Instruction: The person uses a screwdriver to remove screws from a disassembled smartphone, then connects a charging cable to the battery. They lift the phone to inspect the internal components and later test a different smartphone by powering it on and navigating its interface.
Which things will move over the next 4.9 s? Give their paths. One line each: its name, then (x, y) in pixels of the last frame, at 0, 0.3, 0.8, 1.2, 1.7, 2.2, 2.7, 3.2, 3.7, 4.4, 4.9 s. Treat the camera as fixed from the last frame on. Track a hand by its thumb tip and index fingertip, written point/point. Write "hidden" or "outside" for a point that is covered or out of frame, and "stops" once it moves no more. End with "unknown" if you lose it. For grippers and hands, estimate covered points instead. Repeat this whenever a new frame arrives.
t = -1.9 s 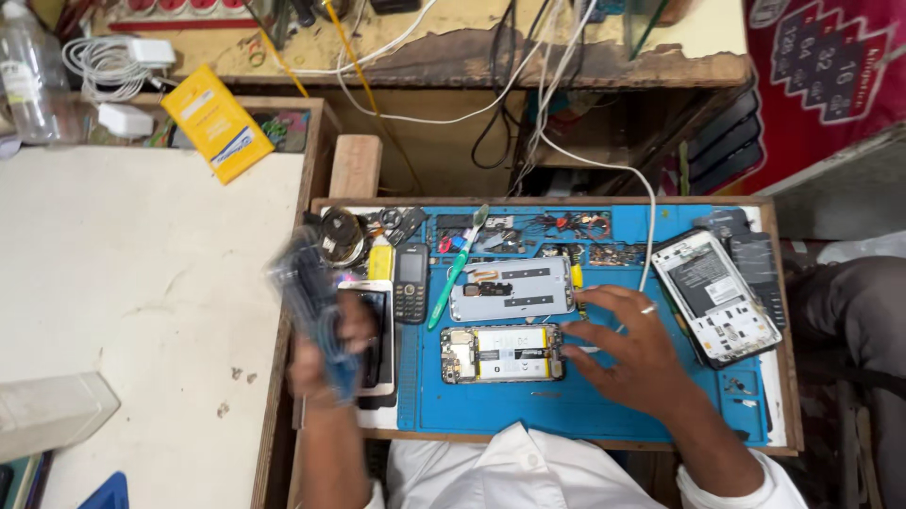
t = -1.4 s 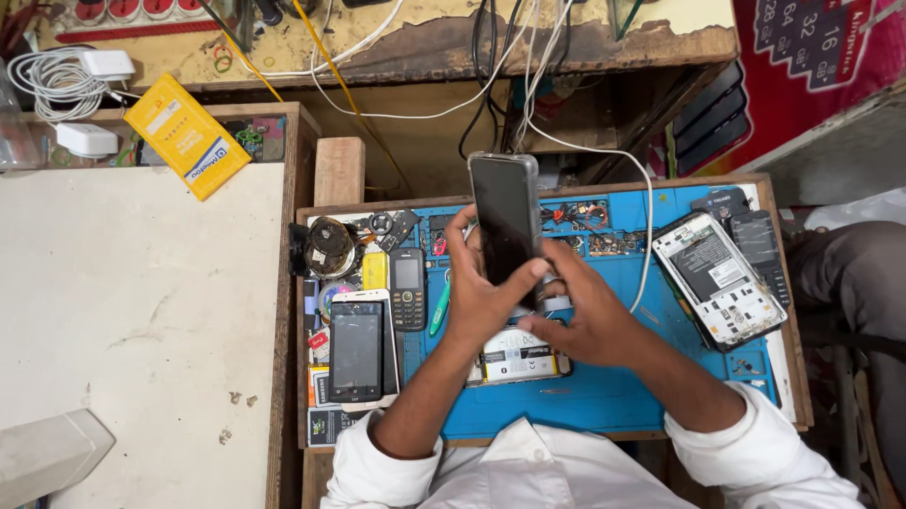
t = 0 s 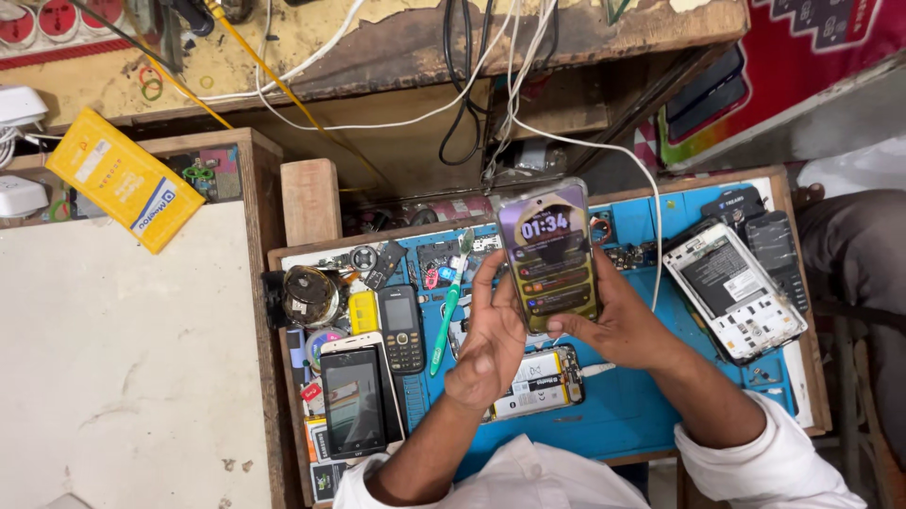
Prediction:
black smartphone in clear case: (549, 257) (555, 266) (551, 254) (549, 254) (549, 259) (555, 258) (557, 259) (563, 262) (583, 272) (561, 267) (556, 252)
left hand: (488, 362)/(500, 247) (492, 365)/(507, 247) (479, 346)/(507, 240) (475, 349)/(502, 242) (471, 343)/(508, 244) (475, 340)/(511, 243) (480, 338)/(512, 244) (486, 332)/(518, 245) (506, 344)/(541, 250) (482, 341)/(517, 243) (480, 329)/(513, 237)
right hand: (551, 321)/(558, 247) (548, 323)/(557, 245) (587, 290)/(556, 238) (551, 334)/(550, 241) (557, 318)/(551, 244) (564, 310)/(558, 253) (572, 285)/(556, 256) (577, 279)/(572, 242) (601, 238)/(615, 270) (575, 283)/(564, 224) (568, 303)/(573, 209)

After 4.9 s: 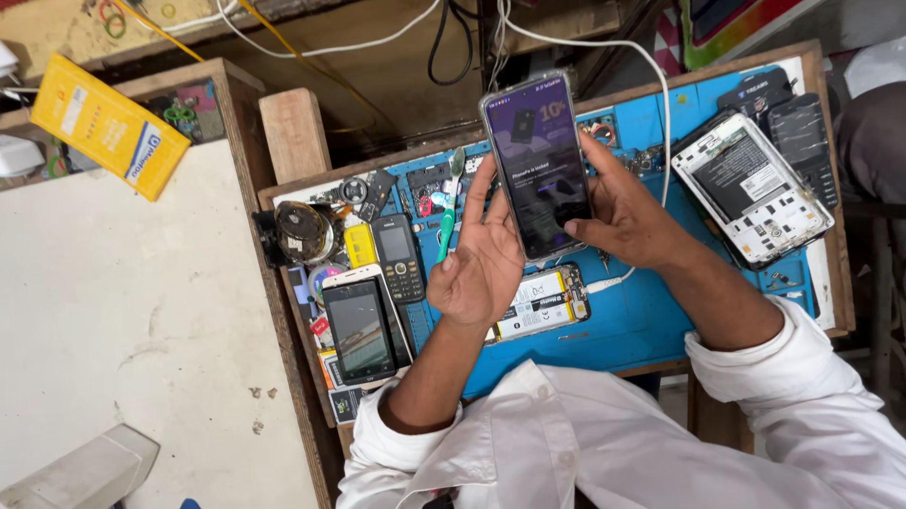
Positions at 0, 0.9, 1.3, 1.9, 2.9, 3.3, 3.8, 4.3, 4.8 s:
black smartphone in clear case: (539, 167) (532, 165) (523, 164) (526, 160) (502, 161) (505, 165) (512, 178) (510, 181) (519, 179)
left hand: (456, 259)/(492, 156) (463, 265)/(484, 159) (456, 268)/(475, 159) (486, 262)/(471, 147) (486, 203)/(462, 150) (490, 200)/(462, 150) (497, 210)/(471, 162) (487, 204)/(471, 167) (506, 214)/(474, 159)
right hand: (557, 224)/(557, 116) (551, 199)/(532, 161) (557, 237)/(543, 150) (537, 228)/(537, 147) (538, 233)/(524, 141) (536, 232)/(523, 140) (534, 241)/(517, 157) (532, 242)/(516, 158) (538, 238)/(523, 155)

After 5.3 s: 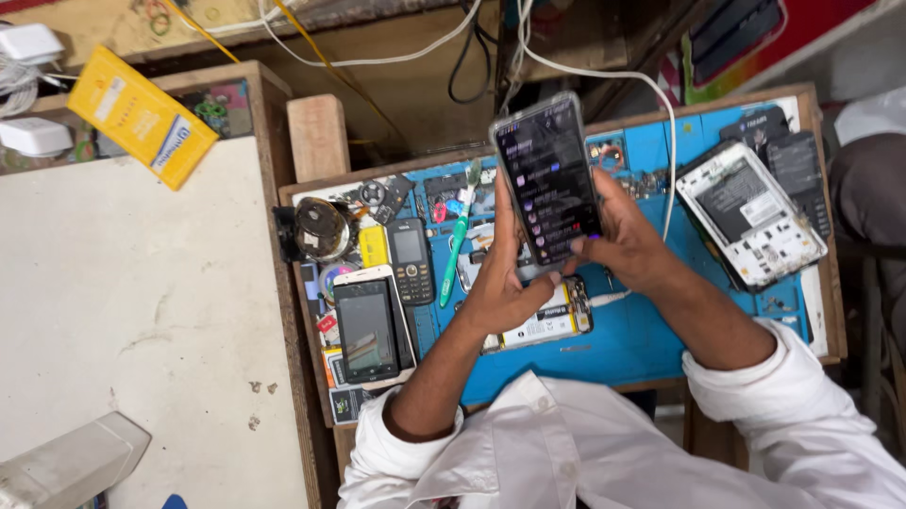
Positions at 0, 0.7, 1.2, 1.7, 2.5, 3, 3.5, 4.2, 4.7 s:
black smartphone in clear case: (549, 181) (559, 169) (581, 173) (587, 178) (571, 162) (570, 165) (583, 177) (716, 66) (724, 65)
left hand: (546, 273)/(494, 169) (559, 259)/(502, 167) (576, 267)/(520, 170) (577, 270)/(528, 175) (572, 260)/(512, 166) (558, 262)/(509, 174) (581, 276)/(519, 170) (586, 271)/(572, 195) (599, 276)/(602, 223)
right hand: (559, 235)/(550, 159) (567, 235)/(567, 148) (595, 172)/(591, 140) (572, 149)/(589, 114) (569, 245)/(605, 138) (548, 254)/(604, 145) (594, 229)/(601, 150) (753, 175)/(708, 29) (661, 148)/(747, 32)

